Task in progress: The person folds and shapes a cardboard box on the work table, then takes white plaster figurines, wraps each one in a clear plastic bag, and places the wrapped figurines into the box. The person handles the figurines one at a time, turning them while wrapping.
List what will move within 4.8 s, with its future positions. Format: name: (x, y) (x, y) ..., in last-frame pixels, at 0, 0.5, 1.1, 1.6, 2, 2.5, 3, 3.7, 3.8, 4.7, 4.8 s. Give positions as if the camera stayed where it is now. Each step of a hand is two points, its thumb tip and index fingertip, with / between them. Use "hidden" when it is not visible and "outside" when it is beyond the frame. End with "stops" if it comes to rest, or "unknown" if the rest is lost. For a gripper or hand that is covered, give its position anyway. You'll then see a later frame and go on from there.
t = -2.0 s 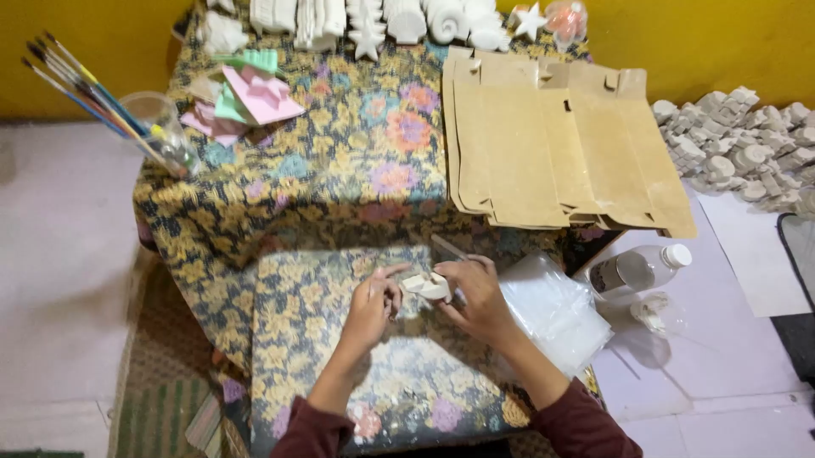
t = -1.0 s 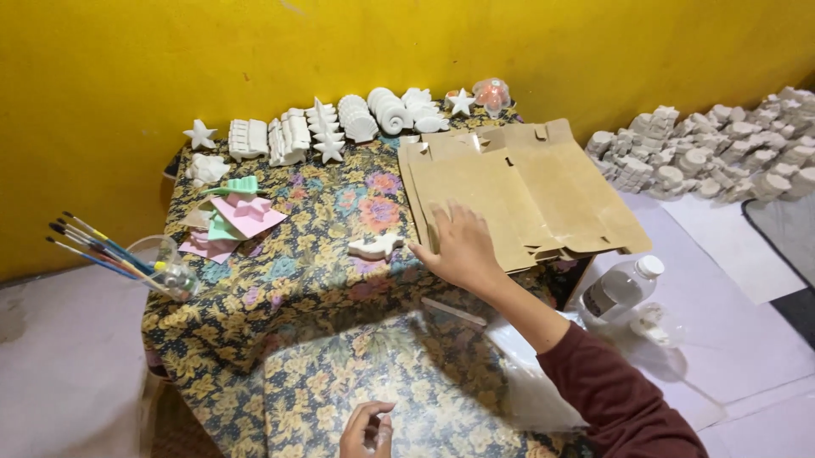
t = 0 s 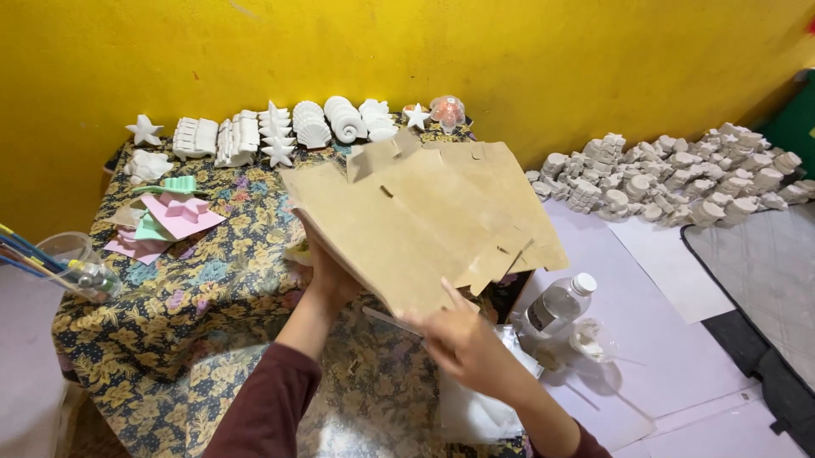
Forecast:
brown foldable cardboard box: (405, 235) (386, 295) (293, 374) (298, 384) (300, 378) (297, 374) (295, 377) (293, 386) stops
left hand: (295, 216)/(365, 191) (314, 223)/(342, 218) (195, 363)/(184, 365) outside/(210, 423) outside outside/(330, 421) outside/(326, 422) outside/(358, 418) outside/(361, 414) (353, 448)/(362, 431) (364, 437)/(367, 426)
right hand: (426, 337)/(399, 318) (513, 387)/(479, 400) (392, 443)/(379, 453) outside/(372, 443) (373, 432)/(380, 427) (368, 414)/(377, 388) (370, 432)/(390, 380) (374, 433)/(390, 389) (372, 439)/(378, 398) (412, 454)/(434, 415) outside/(439, 445)

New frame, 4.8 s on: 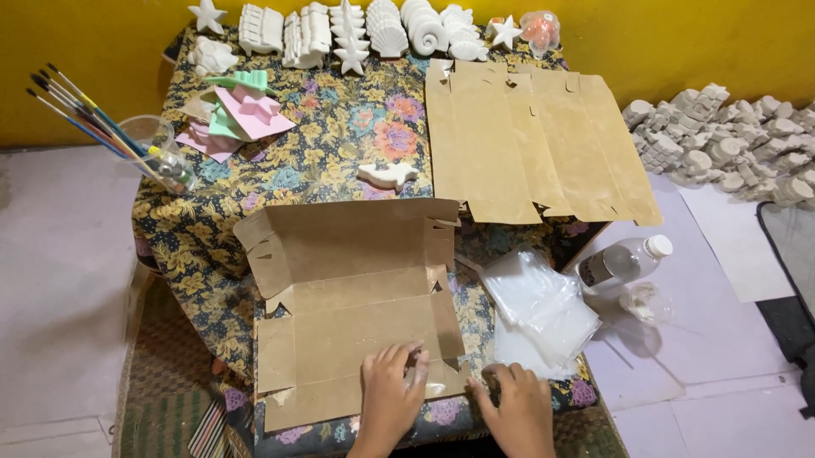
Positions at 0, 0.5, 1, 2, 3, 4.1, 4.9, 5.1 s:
brown foldable cardboard box: (354, 299) (355, 299) (353, 295) (355, 294) (344, 288) (356, 282) (352, 275) (352, 276)
left hand: (425, 354)/(424, 345) (451, 344)/(449, 337) (440, 346)/(443, 348) (443, 347)/(445, 339) (274, 371)/(243, 359) (357, 359)/(360, 349) (383, 364)/(385, 373) (378, 360)/(383, 364)
right hand: (470, 382)/(487, 372) (462, 380)/(463, 376) (445, 360)/(450, 351) (451, 358)/(449, 345) (454, 321)/(446, 304) (401, 392)/(403, 388) (399, 380)/(397, 368) (404, 382)/(408, 379)

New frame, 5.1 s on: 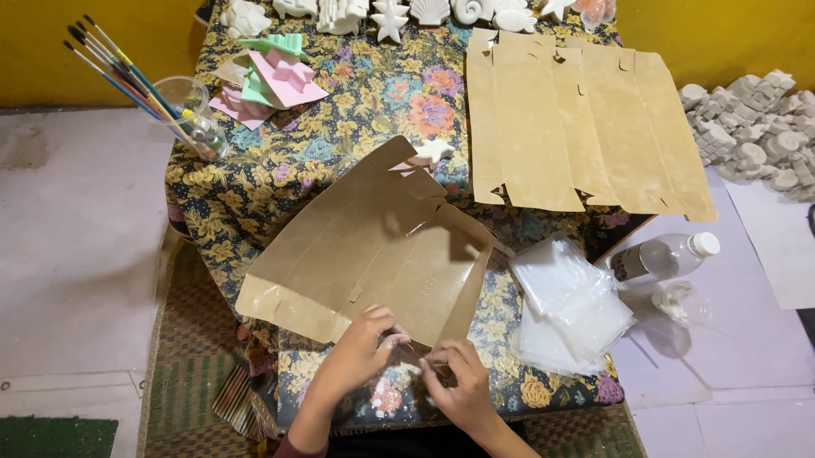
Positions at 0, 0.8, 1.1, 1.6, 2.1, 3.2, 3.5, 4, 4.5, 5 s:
brown foldable cardboard box: (379, 254) (376, 255) (377, 254) (375, 254) (375, 255) (357, 295) (364, 337) (405, 273) (396, 280) (390, 284)
left hand: (401, 340)/(406, 344) (421, 343)/(414, 353) (409, 339)/(416, 350) (418, 335)/(426, 326) (418, 336)/(428, 306) (300, 341)/(277, 347) (276, 332)/(242, 334) (445, 348)/(412, 286) (460, 365)/(466, 364) (450, 355)/(454, 339)
right hand: (426, 364)/(431, 361) (431, 362)/(436, 356) (426, 359)/(430, 354) (430, 355)/(430, 347) (420, 350)/(421, 345) (466, 273)/(484, 239) (458, 306)/(457, 270) (496, 279)/(484, 316) (481, 315)/(467, 280) (465, 324)/(464, 310)

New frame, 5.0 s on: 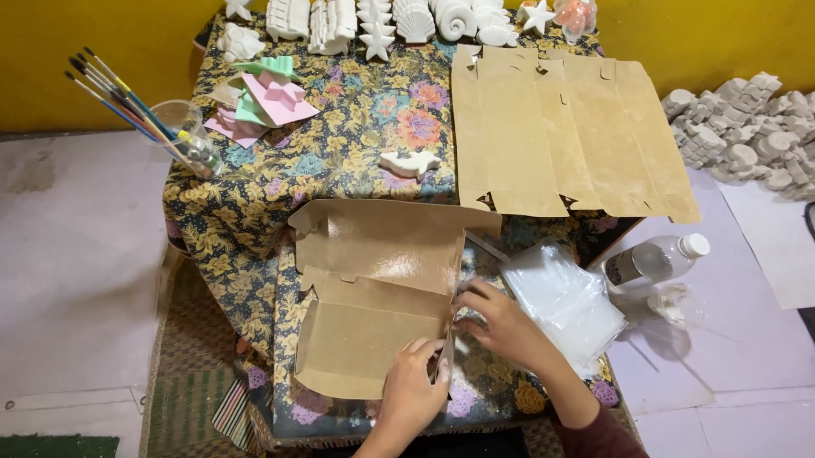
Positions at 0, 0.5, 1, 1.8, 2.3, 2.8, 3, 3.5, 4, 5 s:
brown foldable cardboard box: (382, 293) (387, 291) (388, 296) (372, 319) (365, 248) stops
left hand: (442, 361)/(446, 345) (460, 356)/(455, 348) (450, 353)/(447, 339) (310, 353)/(307, 340) (302, 360)/(317, 331) (297, 331)/(326, 314) (321, 327)/(338, 325) (330, 315)/(329, 314) (322, 326)/(329, 320) (343, 332)/(348, 322)
right hand: (456, 330)/(454, 316) (463, 333)/(461, 317) (457, 342)/(456, 342) (444, 268)/(449, 282) (349, 332)/(353, 288) (377, 335)/(376, 330) (378, 338)/(377, 337) (374, 342)/(372, 332) (360, 336)/(360, 329) (361, 341)/(370, 342)

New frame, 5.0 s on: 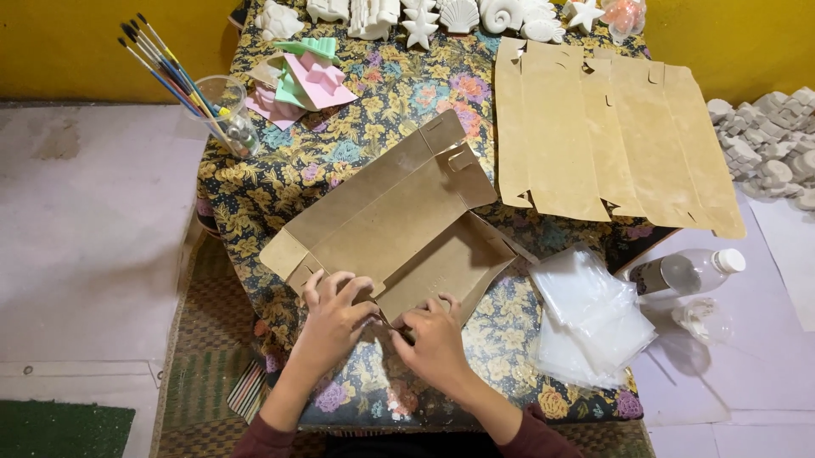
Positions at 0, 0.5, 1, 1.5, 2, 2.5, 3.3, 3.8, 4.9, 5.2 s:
brown foldable cardboard box: (401, 235) (405, 234) (410, 238) (390, 263) (396, 278) (405, 286) (396, 304) (408, 317) (399, 321) (398, 317)
left hand: (369, 322)/(376, 313) (361, 313)/(371, 298) (378, 322)/(380, 311) (368, 336)/(338, 314) (302, 319)/(302, 293) (310, 314)/(313, 295) (465, 338)/(461, 337) (455, 349)/(479, 322) (486, 333)/(480, 322) (487, 336)/(481, 333)
right hand: (389, 333)/(398, 335) (388, 328)/(394, 327) (384, 327)/(399, 329) (477, 267)/(481, 240) (493, 255)/(507, 228) (497, 280)/(530, 224) (493, 321)/(481, 305) (503, 324)/(499, 323) (496, 320)/(496, 315) (495, 318)/(497, 315)

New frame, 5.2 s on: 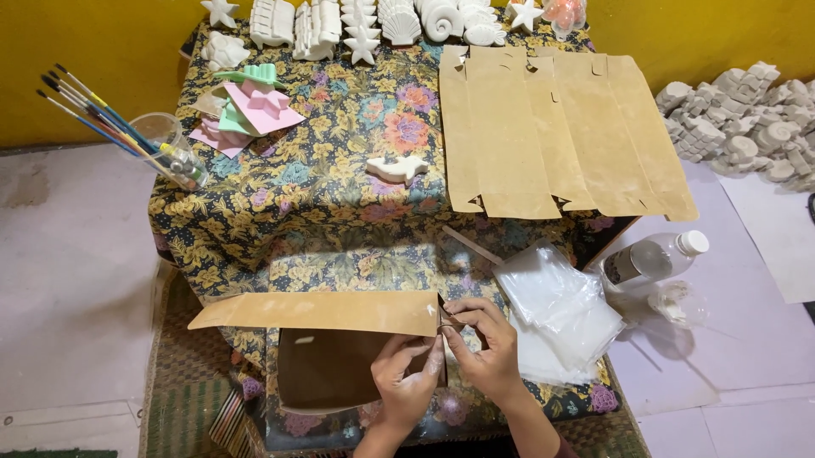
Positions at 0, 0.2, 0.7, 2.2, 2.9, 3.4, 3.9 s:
brown foldable cardboard box: (350, 333) (346, 335) (346, 326) (337, 354) (350, 328) (403, 328) (387, 322)
left hand: (441, 344)/(436, 341) (440, 344)/(433, 344) (430, 330)/(428, 329) (438, 349)/(430, 326) (440, 328)/(442, 311) (352, 395)/(349, 417) (301, 346)/(293, 332)
right hand: (446, 325)/(449, 322) (443, 328)/(447, 318) (434, 327)/(445, 326) (457, 341)/(458, 341) (442, 333)/(449, 330) (505, 291)/(505, 282) (409, 307)/(425, 291)

